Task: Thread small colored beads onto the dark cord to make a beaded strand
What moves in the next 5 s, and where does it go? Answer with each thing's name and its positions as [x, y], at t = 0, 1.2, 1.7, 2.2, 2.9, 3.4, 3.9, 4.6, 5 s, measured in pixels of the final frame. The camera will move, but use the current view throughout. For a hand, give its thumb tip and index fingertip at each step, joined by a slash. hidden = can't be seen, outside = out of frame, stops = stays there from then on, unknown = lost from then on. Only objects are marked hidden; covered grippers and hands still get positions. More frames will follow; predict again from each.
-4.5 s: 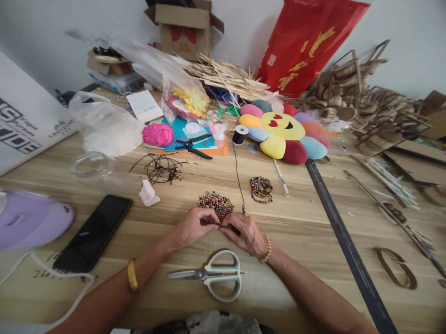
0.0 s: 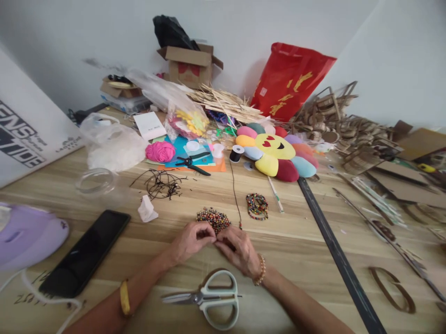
dark cord strung with colored beads: [240, 217] [240, 209] [239, 207] [239, 206] [241, 216] stops
right hand: [218, 243]/[217, 244] [231, 227]/[231, 231] [233, 223]/[233, 227] [232, 225]/[232, 228] [223, 241]/[222, 245] stops

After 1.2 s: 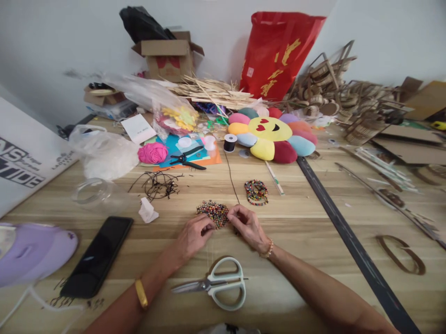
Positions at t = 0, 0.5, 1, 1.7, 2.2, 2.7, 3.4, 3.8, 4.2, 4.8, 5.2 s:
right hand: [228, 216]/[229, 220] [229, 213]/[231, 216] [228, 214]/[230, 217] [223, 231]/[221, 234] [222, 231]/[221, 235] [222, 231]/[221, 235] [221, 231]/[220, 236] [220, 233]/[219, 235] [220, 232]/[219, 235] [218, 236]/[218, 235] [220, 232]/[218, 235]

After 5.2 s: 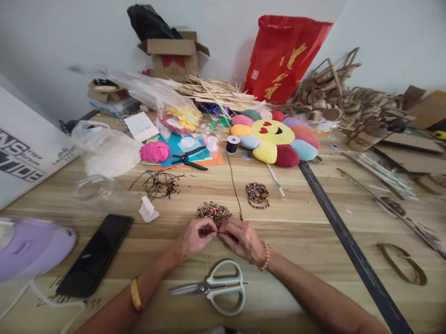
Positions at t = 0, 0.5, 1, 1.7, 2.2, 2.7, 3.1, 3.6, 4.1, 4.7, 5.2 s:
right hand: [221, 235]/[219, 237] [223, 233]/[220, 237] [222, 234]/[220, 237] [220, 237]/[220, 239] [220, 237]/[222, 236] [225, 228]/[223, 233] [226, 226]/[225, 229] [227, 221]/[227, 222] [224, 226]/[225, 230] [223, 232]/[224, 236] [222, 234]/[223, 238]

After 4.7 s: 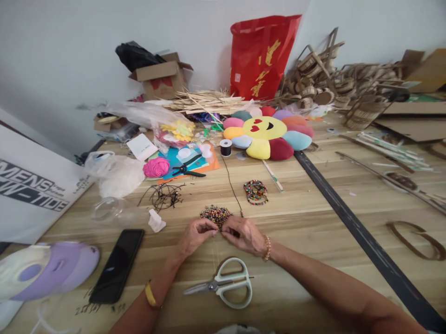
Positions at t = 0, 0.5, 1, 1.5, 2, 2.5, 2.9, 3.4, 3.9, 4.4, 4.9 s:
right hand: [224, 232]/[225, 236] [223, 234]/[224, 238] [224, 234]/[224, 238] [224, 234]/[224, 238] [223, 235]/[224, 238] [222, 235]/[223, 238] [222, 237]/[223, 237] [221, 238]/[224, 237] [221, 237]/[223, 239] [223, 243]/[228, 241] [222, 235]/[224, 238]

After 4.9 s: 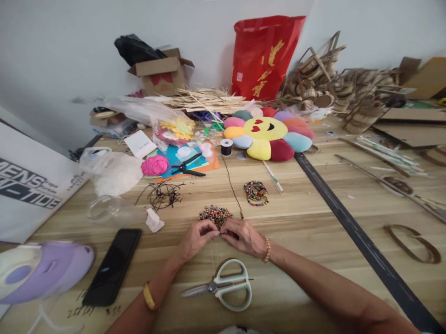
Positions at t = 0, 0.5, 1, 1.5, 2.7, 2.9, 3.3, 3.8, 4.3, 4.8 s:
right hand: [222, 236]/[224, 239] [226, 225]/[227, 228] [226, 226]/[226, 229] [226, 229]/[226, 232] [224, 231]/[225, 233] stops

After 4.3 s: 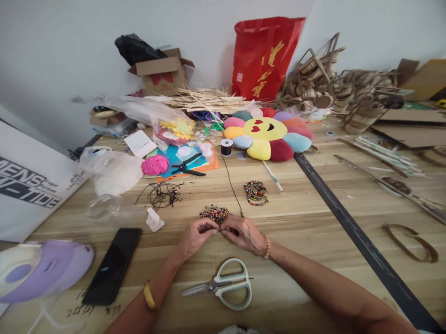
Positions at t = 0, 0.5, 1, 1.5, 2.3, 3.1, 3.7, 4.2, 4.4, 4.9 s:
right hand: [222, 232]/[221, 233] [223, 231]/[223, 234] [222, 232]/[222, 235] [221, 235]/[221, 234] [223, 234]/[224, 236] [222, 232]/[222, 236] [222, 235]/[223, 236] [222, 236]/[224, 239] [221, 238]/[228, 241] [222, 234]/[222, 236]

